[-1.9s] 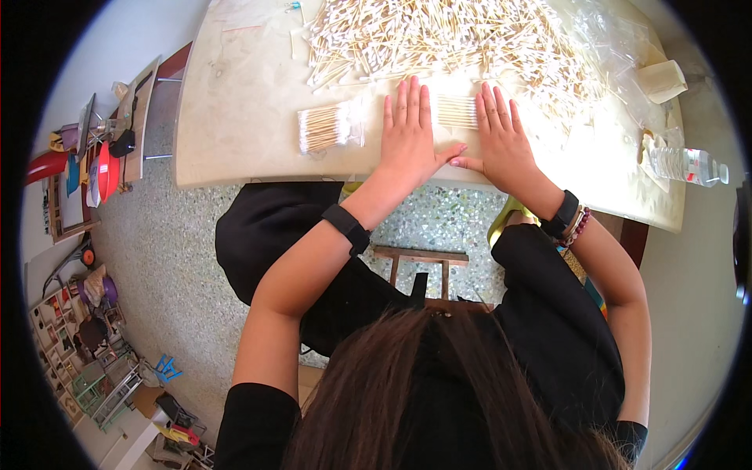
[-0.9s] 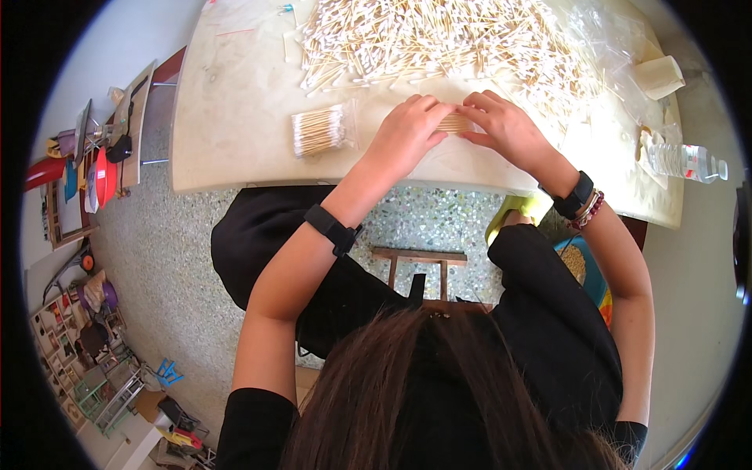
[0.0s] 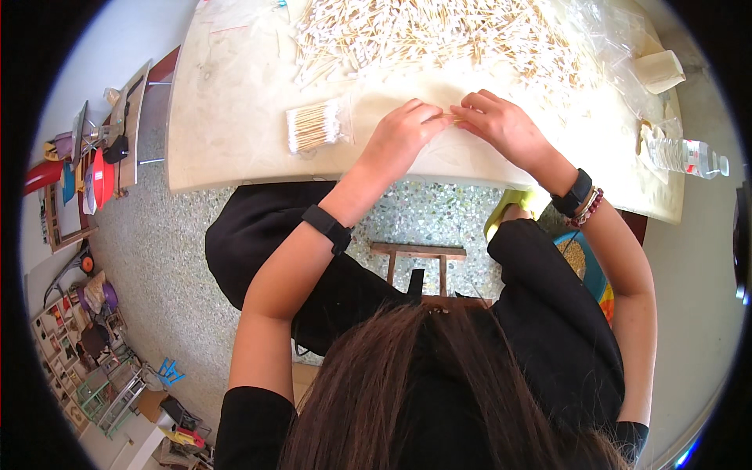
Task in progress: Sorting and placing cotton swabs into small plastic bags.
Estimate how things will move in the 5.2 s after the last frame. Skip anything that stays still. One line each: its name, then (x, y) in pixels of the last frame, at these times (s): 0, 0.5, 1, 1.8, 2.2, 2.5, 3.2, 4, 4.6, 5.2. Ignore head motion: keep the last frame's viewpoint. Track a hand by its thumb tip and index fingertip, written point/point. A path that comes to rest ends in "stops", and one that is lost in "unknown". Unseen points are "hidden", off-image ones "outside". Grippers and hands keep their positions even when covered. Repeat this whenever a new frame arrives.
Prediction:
small bunch of cotton swabs: (451, 119) (451, 121) (453, 124) (461, 137) (452, 130) (455, 133) (462, 136) (457, 139) (449, 143) (443, 142)
small clear bag of cotton swabs: (316, 126) (316, 126) (316, 126) (316, 126) (316, 126) (310, 125) (409, 119) (429, 131) stops
left hand: (434, 133)/(448, 119) (432, 136)/(446, 123) (434, 136)/(448, 123) (451, 127)/(436, 126) (424, 105)/(420, 135) (368, 114)/(344, 124) (454, 134)/(444, 136) (440, 148)/(437, 135) (450, 155)/(445, 140) (447, 152)/(448, 127)
right hand: (467, 125)/(455, 109) (470, 130)/(460, 118) (467, 127)/(467, 119) (444, 119)/(476, 152) (445, 106)/(462, 138) (452, 111)/(474, 145) (462, 118)/(475, 143) (464, 124)/(475, 146) (462, 134)/(471, 146) (456, 120)/(458, 119)

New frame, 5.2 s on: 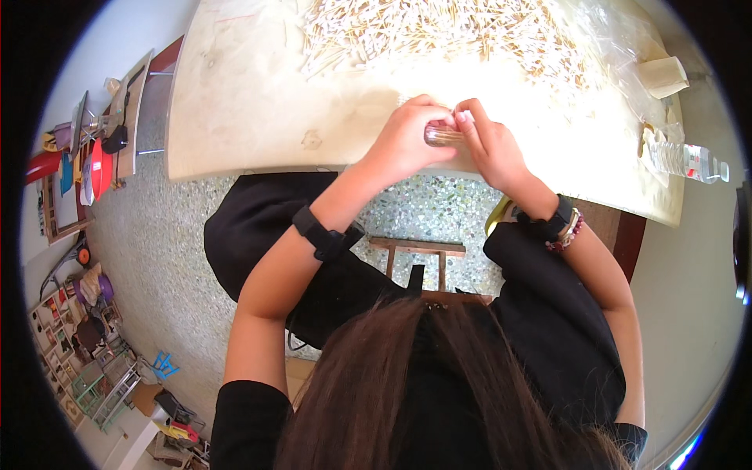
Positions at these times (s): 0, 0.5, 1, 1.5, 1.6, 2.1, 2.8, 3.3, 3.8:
left hand: (453, 147)/(454, 122) (441, 121)/(428, 87) (440, 126)/(432, 92) (442, 125)/(419, 76) (443, 125)/(412, 71) (443, 126)/(408, 71) (443, 125)/(415, 72) (437, 119)/(417, 72) (438, 119)/(418, 72)
right hand: (463, 115)/(465, 114) (473, 141)/(480, 145) (463, 138)/(471, 160) (468, 147)/(475, 170) (465, 150)/(472, 171) (460, 157)/(463, 173) (466, 140)/(466, 152) (451, 132)/(456, 134) (458, 144)/(462, 141)

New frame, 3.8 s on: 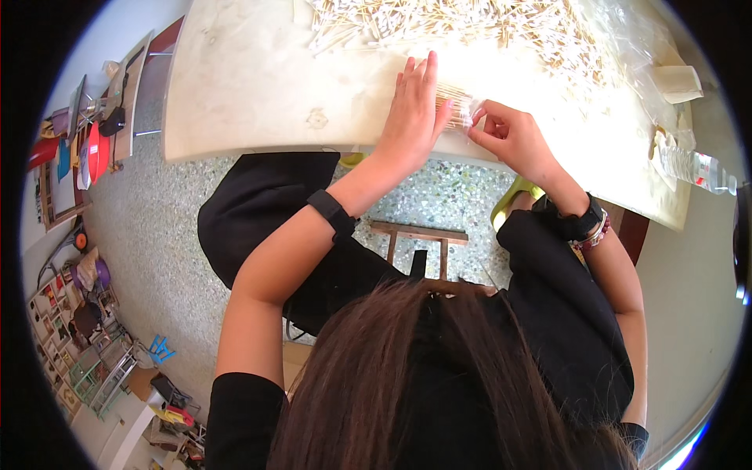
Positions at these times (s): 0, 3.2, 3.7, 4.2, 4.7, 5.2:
small clear bag of cotton swabs: (450, 107) (452, 109) (439, 103) (435, 98) (456, 102) (463, 91)
left hand: (451, 102)/(433, 53) (451, 105)/(446, 67) (480, 108)/(473, 69) (469, 111)/(483, 73) (449, 126)/(464, 79) (487, 106)/(476, 82)
right hand: (470, 130)/(475, 127) (472, 128)/(476, 138) (501, 119)/(500, 135) (505, 119)/(503, 131) (597, 176)/(589, 174) (654, 331)/(647, 322)

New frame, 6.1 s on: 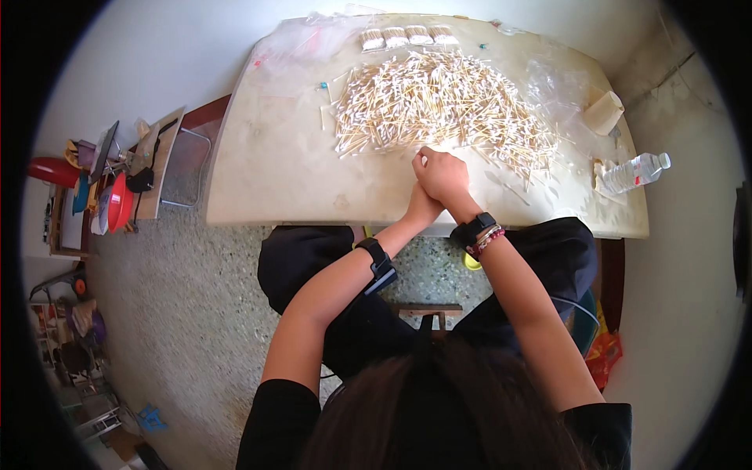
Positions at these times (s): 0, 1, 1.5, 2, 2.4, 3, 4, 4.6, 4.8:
small clear bag of cotton swabs: hidden (443, 193) (442, 181) (440, 166) (442, 183) (438, 182) (438, 180) stops
left hand: (454, 188)/(447, 173) (461, 195)/(455, 182) (460, 194)/(453, 180) (454, 150)/(455, 140) (444, 161)/(447, 162) (422, 171)/(418, 170) (419, 164)/(414, 162) (426, 163)/(423, 160) (427, 163)/(424, 159)
right hand: (418, 157)/(424, 161) (431, 156)/(435, 165) (426, 157)/(431, 164) (449, 131)/(435, 136) (450, 162)/(448, 153) (457, 164)/(458, 162) (465, 159)/(466, 156) (461, 162)/(462, 159) (460, 164)/(462, 162)

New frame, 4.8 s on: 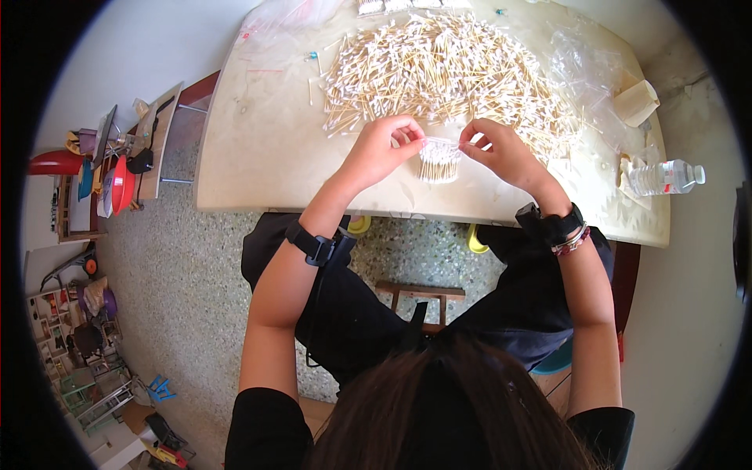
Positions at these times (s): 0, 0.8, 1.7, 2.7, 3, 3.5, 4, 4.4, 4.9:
small clear bag of cotton swabs: (439, 161) (440, 159) (439, 161) (439, 149) (443, 151) (450, 128) (468, 114) (493, 83) (465, 102)
left hand: (423, 145)/(421, 141) (431, 142)/(426, 138) (439, 146)/(435, 141) (437, 143)/(436, 136) (443, 141)/(442, 133) (433, 121)/(433, 116) (404, 101)/(410, 103) (427, 101)/(451, 120) (460, 120)/(428, 71)
right hand: (462, 148)/(466, 144) (464, 143)/(466, 140) (458, 146)/(457, 143) (459, 141)/(460, 136) (456, 137)/(456, 132) (474, 120)/(475, 113) (507, 104)/(504, 100) (535, 93)/(530, 95) (472, 122)/(467, 96)

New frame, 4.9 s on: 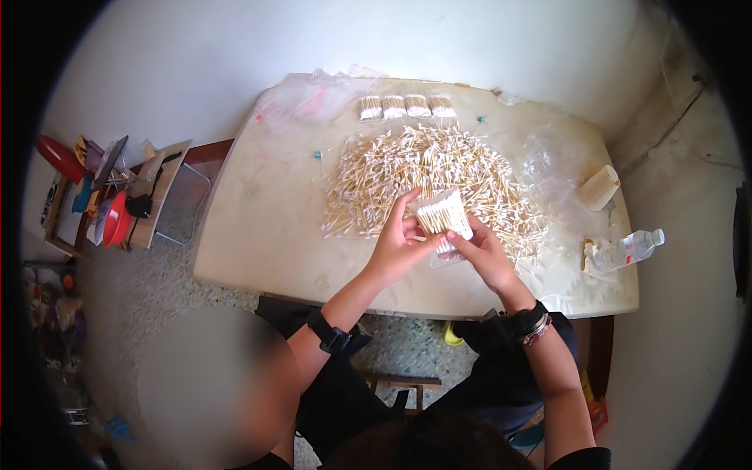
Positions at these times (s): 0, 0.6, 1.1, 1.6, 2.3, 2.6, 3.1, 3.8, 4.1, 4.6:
small clear bag of cotton swabs: (444, 221) (484, 100) (459, 114) (452, 113) stops
empty clear plastic bag: hidden hidden hidden hidden hidden hidden hidden (594, 179) (593, 168) (601, 158)
left hand: (439, 233)/(415, 188) (419, 229)/(419, 209) (427, 259)/(436, 231) (452, 272)/(455, 246) (462, 271)/(463, 261) (462, 280)/(462, 276) (447, 282)/(446, 277) (450, 282)/(450, 277) (452, 280)/(452, 275) (462, 271)/(465, 265)
right hand: (449, 234)/(446, 210) (484, 102)/(482, 107) (467, 111)/(472, 112) (459, 103)/(474, 114) (471, 122)/(475, 127) (552, 184)/(552, 183) (579, 172)/(579, 173) (588, 164)/(591, 161) (590, 161)/(596, 160) (607, 147)/(604, 147)

